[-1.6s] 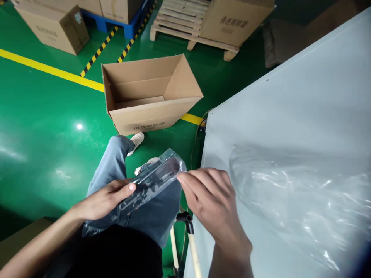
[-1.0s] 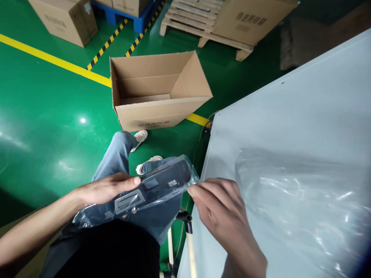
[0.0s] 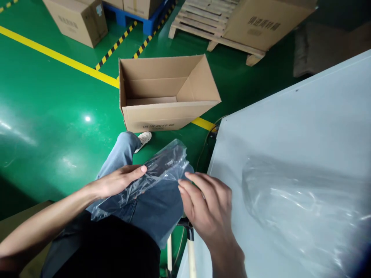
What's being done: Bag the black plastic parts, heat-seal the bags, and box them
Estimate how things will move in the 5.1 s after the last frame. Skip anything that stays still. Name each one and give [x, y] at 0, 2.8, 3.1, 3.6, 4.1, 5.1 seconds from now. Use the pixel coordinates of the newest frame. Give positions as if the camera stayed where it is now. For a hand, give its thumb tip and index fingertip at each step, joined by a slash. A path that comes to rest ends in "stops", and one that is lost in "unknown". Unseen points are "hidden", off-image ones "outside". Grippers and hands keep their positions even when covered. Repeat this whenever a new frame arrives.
black plastic part in clear bag: [142, 183] [144, 165] [143, 167] [155, 181] [157, 176] [136, 154]
right hand: [180, 183]/[176, 178] [163, 169]/[159, 177] [171, 172]/[165, 179] [187, 154]/[185, 153] [201, 164]/[190, 165] [157, 180]/[151, 183]

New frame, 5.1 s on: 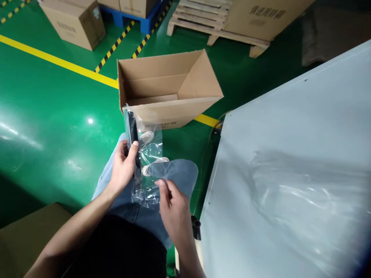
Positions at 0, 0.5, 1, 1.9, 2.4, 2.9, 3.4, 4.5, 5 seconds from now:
black plastic part in clear bag: [136, 154] [136, 159] [143, 158] [165, 176] [164, 175] [163, 178] [169, 174] [160, 156] [160, 154]
left hand: [138, 139]/[135, 145] [136, 136]/[147, 150] [145, 145]/[146, 148] [169, 183]/[166, 157] [162, 179]/[164, 159] [162, 179]/[164, 164] [168, 178]/[171, 177] [147, 147]/[146, 153] [148, 146]/[146, 153]
right hand: [159, 180]/[153, 184] [163, 181]/[157, 189] [166, 183]/[172, 162] [174, 177]/[168, 184] [177, 179]/[171, 185] [183, 178]/[177, 185] [176, 181]/[167, 185] [217, 177]/[204, 184] [226, 180]/[215, 174]

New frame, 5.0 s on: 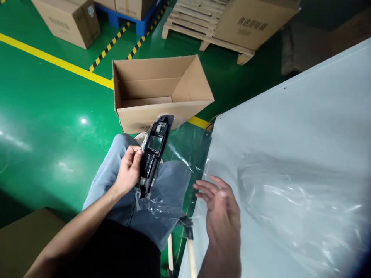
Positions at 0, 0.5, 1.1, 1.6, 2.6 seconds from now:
black plastic part in clear bag: [154, 156] [176, 178] [179, 189] [182, 191] [176, 140]
left hand: [142, 148]/[141, 155] [164, 166]/[163, 173] [169, 180]/[169, 183] [162, 166]/[160, 171] [184, 135]/[167, 133]
right hand: [216, 181]/[206, 175] [189, 182]/[202, 174] [182, 183]/[184, 178] [190, 186]/[191, 180] [164, 178]/[168, 171]

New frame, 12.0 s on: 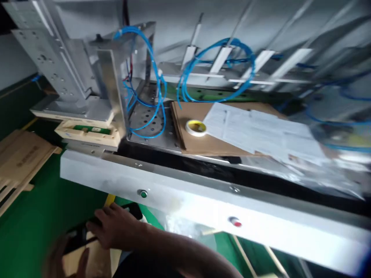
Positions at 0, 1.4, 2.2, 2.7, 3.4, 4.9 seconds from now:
black plastic part in clear bag: [101, 226] [198, 193] [199, 193] [196, 191] [192, 190] [195, 198]
right hand: [91, 229]/[90, 222] [200, 217]/[193, 207] [210, 213]/[208, 203] [239, 212]/[228, 198] [191, 186]/[187, 174] [192, 202]/[191, 195]

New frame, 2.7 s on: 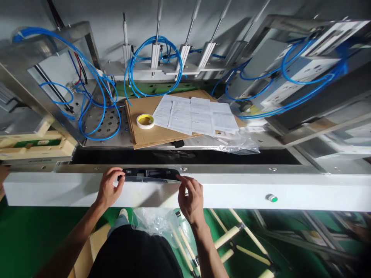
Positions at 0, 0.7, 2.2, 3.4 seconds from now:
left hand: [122, 175]/[125, 175] [122, 171]/[122, 169] [135, 182]/[138, 180] [141, 183]/[139, 183]
right hand: [183, 183]/[174, 173] [145, 171]/[141, 162] [148, 185]/[146, 180] [158, 192]/[156, 192]

